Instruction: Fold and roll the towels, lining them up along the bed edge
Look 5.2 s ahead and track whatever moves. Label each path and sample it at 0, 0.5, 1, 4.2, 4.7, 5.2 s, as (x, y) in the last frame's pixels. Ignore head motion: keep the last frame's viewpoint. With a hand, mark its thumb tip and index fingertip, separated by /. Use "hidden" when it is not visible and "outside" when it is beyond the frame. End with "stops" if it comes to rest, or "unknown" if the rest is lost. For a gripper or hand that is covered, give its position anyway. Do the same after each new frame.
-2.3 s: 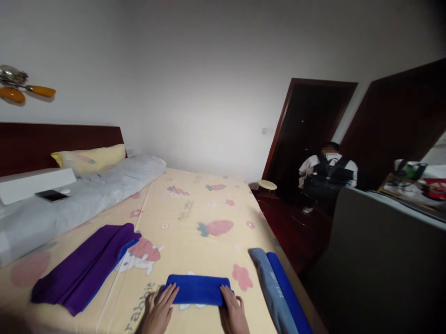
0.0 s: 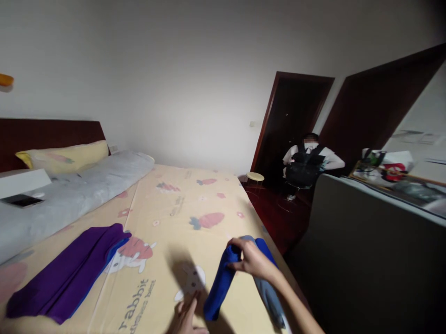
royal blue towel: (222, 281) (272, 235) (271, 270) hidden hidden hidden
purple towel: (68, 272) (68, 272) (68, 272) (74, 262) (74, 252) (156, 261)
left hand: (196, 332)/(199, 294) (191, 325)/(197, 295) (189, 323)/(198, 297) (77, 284)/(75, 292) (58, 246)/(47, 262) (175, 247)/(177, 245)
right hand: (230, 264)/(227, 250) (282, 249)/(287, 243) (285, 301)/(289, 294) unknown

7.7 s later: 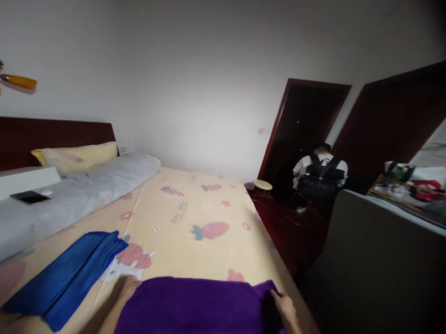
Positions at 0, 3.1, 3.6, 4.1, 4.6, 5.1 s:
purple towel: (199, 307) (199, 298) (200, 294) stops

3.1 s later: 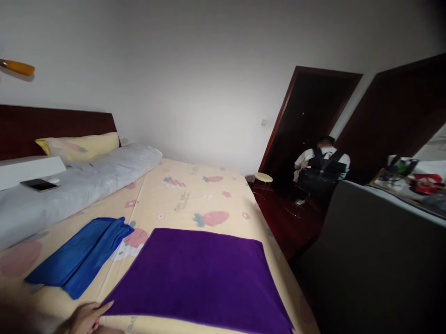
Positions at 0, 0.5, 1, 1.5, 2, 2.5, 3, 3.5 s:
left hand: (114, 300)/(97, 315) (196, 287)/(202, 270) (154, 287)/(154, 269) (149, 270)/(149, 256) (185, 249)/(187, 238) (185, 241)/(185, 231) (155, 236)/(155, 229) (195, 242)/(198, 233)

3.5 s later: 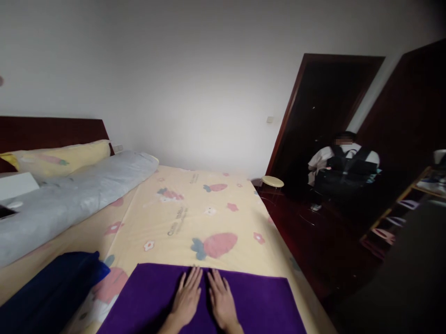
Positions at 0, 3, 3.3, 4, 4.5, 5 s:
purple towel: (204, 302) (213, 299) (236, 304) (206, 260) (208, 254) (206, 263)
left hand: (191, 285)/(195, 269) (213, 260)/(210, 253) (189, 227)/(188, 230) (117, 230)/(118, 219) (117, 243)/(123, 227) (125, 244)/(125, 235)

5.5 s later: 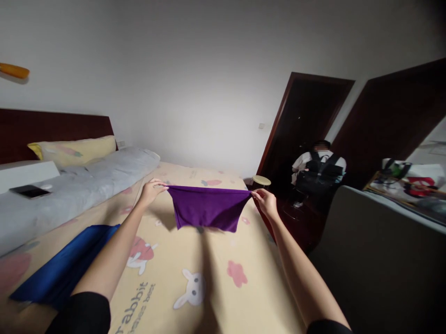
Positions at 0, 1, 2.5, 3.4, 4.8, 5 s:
purple towel: (208, 207) (199, 292) (201, 273) (201, 273) (199, 286) (200, 280)
left hand: (169, 188)/(165, 186) outside (192, 286)/(199, 271) (183, 250)/(181, 239) (146, 326)/(147, 326) (153, 307)/(151, 312)
right hand: (251, 192)/(252, 195) outside (197, 298)/(194, 278) (224, 253)/(228, 243) (245, 330)/(242, 325) (245, 317)/(242, 323)

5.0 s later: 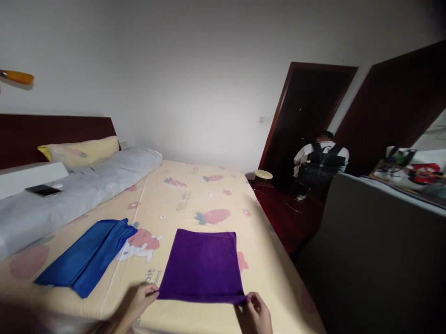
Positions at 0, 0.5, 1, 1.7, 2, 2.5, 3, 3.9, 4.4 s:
left hand: (160, 288)/(159, 293) (157, 289)/(162, 289) (173, 298)/(183, 286) (189, 309)/(196, 291) (170, 311)/(178, 293) (161, 284)/(168, 279) (190, 290)/(197, 273) (165, 286)/(178, 273) (161, 291)/(169, 286)
right hand: (244, 295)/(242, 301) (246, 304)/(242, 300) (229, 303)/(223, 293) (208, 310)/(209, 291) (233, 315)/(230, 297) (242, 290)/(238, 287) (209, 295)/(208, 277) (236, 295)/(231, 280) (241, 296)/(236, 297)

